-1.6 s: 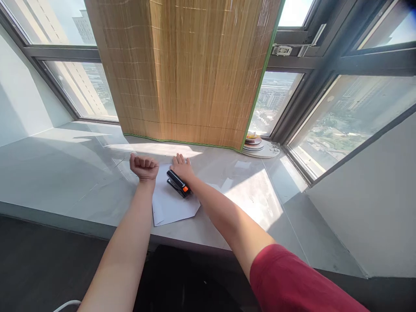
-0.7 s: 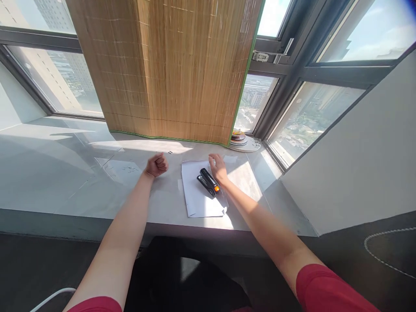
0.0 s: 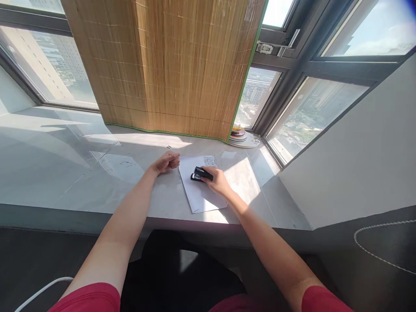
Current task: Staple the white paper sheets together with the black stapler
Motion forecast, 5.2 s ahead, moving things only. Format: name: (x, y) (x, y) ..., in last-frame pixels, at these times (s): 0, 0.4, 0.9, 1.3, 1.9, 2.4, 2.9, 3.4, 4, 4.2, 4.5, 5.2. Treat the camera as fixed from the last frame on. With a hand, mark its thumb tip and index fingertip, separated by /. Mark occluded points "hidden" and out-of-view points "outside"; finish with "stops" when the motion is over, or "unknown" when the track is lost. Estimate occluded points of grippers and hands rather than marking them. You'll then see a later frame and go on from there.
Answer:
black stapler with orange button: (203, 175) (204, 175) (203, 173) (203, 172) (203, 171) (202, 171) (201, 171) (201, 172) (209, 182) (208, 184) (210, 184) (215, 180)
left hand: (182, 156)/(168, 161) (191, 166)/(191, 164) (190, 164)/(194, 164) (187, 163)/(192, 163) (187, 163)/(193, 162) (188, 161)/(192, 162) (186, 162)/(193, 162) (183, 169)/(189, 165) (199, 185)/(199, 175) (200, 186)/(198, 175) (200, 186)/(199, 177) (201, 183)/(199, 179)
right hand: (203, 177)/(200, 166) (215, 191)/(214, 175) (216, 187)/(213, 176) (215, 186)/(211, 176) (217, 186)/(212, 173) (217, 186)/(212, 176) (217, 186)/(212, 171) (215, 185)/(212, 173) (216, 187)/(215, 181) (221, 187)/(212, 183) (221, 187)/(210, 185) (218, 183)/(218, 179)

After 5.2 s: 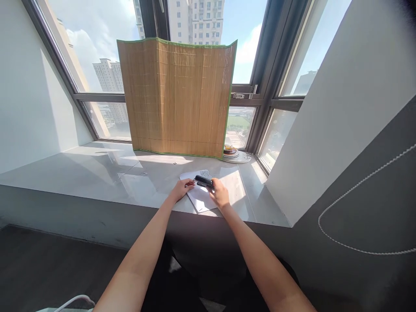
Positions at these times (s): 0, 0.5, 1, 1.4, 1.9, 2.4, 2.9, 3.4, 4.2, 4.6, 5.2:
small strip of staples: (175, 163) (175, 163) (175, 163) (175, 163) (175, 163) (174, 162) hidden hidden (189, 180) (190, 183) (195, 187)
left hand: (195, 186)/(195, 184) (185, 179)/(188, 178) (191, 184)/(189, 179) (191, 185)/(192, 181) (183, 174)/(186, 181) (178, 167)/(178, 163) (179, 176)/(181, 173) (181, 177)/(185, 177) (191, 181)/(192, 179) (191, 183)/(194, 182) (194, 187)/(196, 188)
right hand: (209, 187)/(209, 184) (201, 194)/(204, 192) (191, 186)/(188, 184) (192, 186)/(190, 190) (228, 174)/(230, 176) (227, 175)/(226, 177) (230, 177)/(227, 177) (229, 177)/(227, 176) (201, 188)/(202, 183) (212, 190)/(208, 184) (213, 190)/(207, 184)

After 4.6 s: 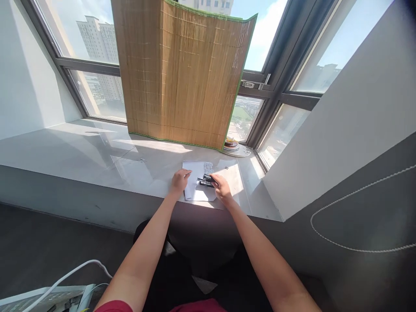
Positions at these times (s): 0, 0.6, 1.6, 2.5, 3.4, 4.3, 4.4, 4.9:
left hand: (190, 174)/(193, 173) (193, 178)/(195, 179) (194, 179)/(199, 179) (197, 179)/(199, 180) (197, 179)/(199, 180) (198, 181)/(199, 180) (198, 181)/(199, 180) (198, 183)/(199, 176)

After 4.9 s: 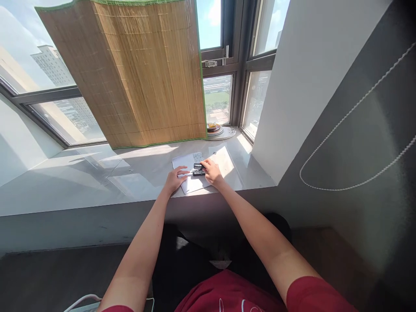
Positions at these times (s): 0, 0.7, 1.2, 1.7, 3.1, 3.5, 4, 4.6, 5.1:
black stapler with orange button: (200, 169) (199, 170) (206, 167) (217, 170) (220, 171) (214, 174) stops
left hand: (188, 176)/(188, 169) (189, 180)/(192, 169) (191, 178)/(194, 173) (194, 181)/(199, 180) (209, 188)/(215, 181) stops
right hand: (205, 169)/(198, 166) (204, 170)/(197, 166) (213, 167)/(206, 163) (222, 170)/(213, 165) (225, 169)/(216, 166) (219, 173)/(209, 168) stops

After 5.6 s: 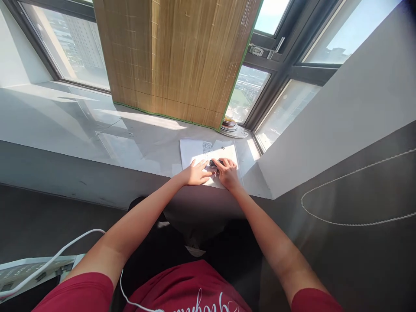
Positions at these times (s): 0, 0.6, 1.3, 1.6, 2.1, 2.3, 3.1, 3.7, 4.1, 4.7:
black stapler with orange button: (215, 166) (223, 164) (228, 163) (210, 152) (215, 159) (220, 161) (218, 165) (178, 153) (171, 153) (208, 159)
white paper sheets: (198, 161) (198, 162) (197, 160) (197, 159) (210, 169) (215, 170) (212, 171) (171, 160) (165, 161) (204, 165)
left hand: (208, 179)/(213, 176) (207, 178)/(211, 171) (207, 179)/(206, 169) (192, 159)/(196, 158) (141, 151)/(138, 145) (141, 151)/(139, 145) (142, 151)/(140, 146) (135, 145)/(137, 141) (135, 145)/(140, 145) (138, 145)/(139, 146)
right hand: (219, 169)/(212, 161) (228, 166)/(224, 156) (230, 166)/(232, 160) (212, 157)/(212, 154) (217, 167)/(217, 161) (220, 167)/(224, 161) (217, 154)/(214, 148) (178, 144)/(178, 138) (167, 144)/(172, 135) (209, 152)/(208, 143)

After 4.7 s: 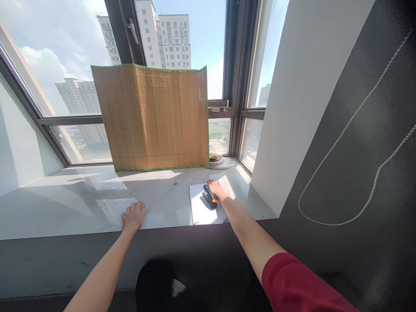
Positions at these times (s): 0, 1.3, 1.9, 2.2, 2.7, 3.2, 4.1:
left hand: (143, 204)/(144, 205) (143, 208)/(144, 206) (143, 208)/(144, 205) (143, 208)/(144, 206) (194, 204)/(194, 197) (195, 204)/(193, 200) (190, 202)/(188, 193)
right hand: (207, 189)/(205, 182) (209, 178)/(206, 183) (206, 195)/(202, 189) (202, 195)/(200, 191) (204, 192)/(203, 187) (214, 184)/(219, 195) (205, 194)/(207, 192)

